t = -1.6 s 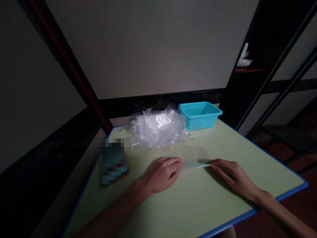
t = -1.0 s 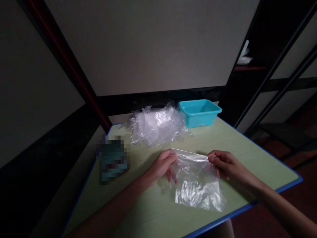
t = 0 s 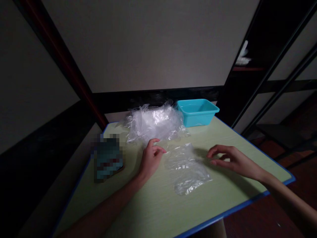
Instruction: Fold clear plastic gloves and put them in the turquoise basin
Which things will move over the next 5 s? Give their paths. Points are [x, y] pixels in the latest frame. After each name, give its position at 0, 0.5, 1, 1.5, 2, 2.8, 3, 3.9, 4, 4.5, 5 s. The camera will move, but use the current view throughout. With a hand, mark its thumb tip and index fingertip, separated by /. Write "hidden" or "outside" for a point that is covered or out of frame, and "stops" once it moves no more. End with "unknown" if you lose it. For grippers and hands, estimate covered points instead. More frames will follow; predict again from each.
left hand: [162, 151]/[160, 142] [164, 155]/[166, 141] [166, 157]/[169, 144] [200, 173]/[189, 147] [188, 179]/[182, 149] [185, 173]/[182, 146] [179, 161]/[179, 146] [163, 143]/[166, 147] [164, 144]/[166, 148] [168, 144]/[169, 152] [169, 143]/[171, 153]
right hand: [211, 164]/[208, 159] [206, 183]/[189, 146] [204, 174]/[192, 141] [197, 180]/[186, 146] [202, 184]/[187, 146] [200, 174]/[189, 144] [202, 176]/[190, 144] [226, 179]/[215, 181] [225, 180]/[215, 182] [218, 179]/[207, 178] [220, 179]/[205, 175]

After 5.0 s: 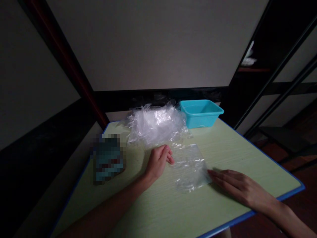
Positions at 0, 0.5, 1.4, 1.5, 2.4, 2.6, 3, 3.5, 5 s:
clear plastic glove: [190, 167] [190, 169] [189, 164] [188, 162] [185, 152] [183, 153] [186, 153] [187, 154] [181, 158]
left hand: [171, 145]/[172, 155] [170, 145]/[173, 155] [168, 148]/[171, 157] [169, 148]/[172, 154] [169, 151]/[170, 143] [169, 151]/[170, 145] [172, 156]/[171, 144] [169, 161]/[175, 140] [201, 200]/[201, 169]
right hand: [224, 185]/[208, 180] [217, 175]/[203, 170] [205, 157]/[200, 159] [202, 153]/[199, 157] [199, 148]/[198, 143] [197, 152]/[193, 142] [200, 150]/[196, 140] [206, 150]/[199, 142] [208, 177]/[201, 173]

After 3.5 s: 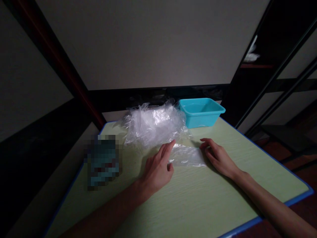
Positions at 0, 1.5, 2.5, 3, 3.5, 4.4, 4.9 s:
clear plastic glove: [187, 156] [181, 161] stops
left hand: [168, 164]/[174, 141] [201, 207]/[201, 171] [200, 208]/[202, 174] [200, 208]/[201, 174] unknown
right hand: [207, 151]/[200, 143] [209, 180]/[202, 176] [212, 174]/[205, 174] [212, 175]/[200, 171] [214, 167]/[207, 170] [202, 158]/[198, 164] [201, 158]/[197, 165]

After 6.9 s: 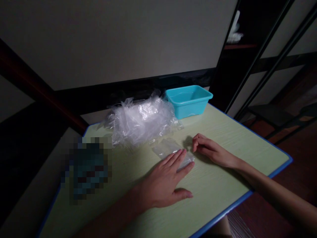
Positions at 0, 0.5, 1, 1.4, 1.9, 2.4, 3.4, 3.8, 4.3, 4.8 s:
clear plastic glove: [172, 153] [172, 153] [172, 154] [173, 154] [175, 154] [178, 157] [176, 158] stops
right hand: [197, 149]/[194, 156] [202, 176]/[192, 162] [201, 177]/[191, 160] [201, 174]/[191, 159] [201, 175]/[191, 158] [204, 178]/[195, 162] [204, 186]/[191, 167] [204, 186]/[191, 167] [205, 186]/[192, 169] [200, 200]/[184, 181]

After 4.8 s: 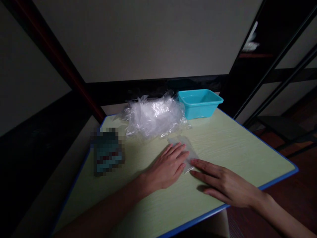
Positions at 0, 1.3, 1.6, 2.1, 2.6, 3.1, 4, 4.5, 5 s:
clear plastic glove: [183, 154] [184, 152] [183, 153] [184, 153] [184, 153] [189, 158] [187, 156] [186, 154] [185, 154]
right hand: [204, 191]/[190, 173] [200, 193]/[186, 176] [200, 192]/[186, 180] [207, 187]/[193, 169] [208, 186]/[195, 169] [219, 181]/[208, 165] [196, 189]/[177, 169] [194, 181]/[176, 163] [189, 170]/[173, 154]

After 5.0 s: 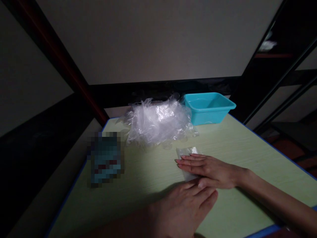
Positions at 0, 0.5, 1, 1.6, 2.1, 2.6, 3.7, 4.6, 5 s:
left hand: [212, 236]/[219, 195] [212, 227]/[219, 194] [215, 237]/[220, 194] outside/[220, 194] outside/[220, 195] outside/[221, 195] outside/[223, 193] [186, 172]/[188, 164] [193, 186]/[189, 165]
right hand: [196, 188]/[178, 166] [192, 177]/[177, 157] [190, 174]/[176, 153] [189, 172]/[176, 151] [187, 166]/[176, 145] [198, 144]/[187, 136] [194, 146]/[191, 132] [196, 143]/[191, 132] [203, 156]/[198, 155]

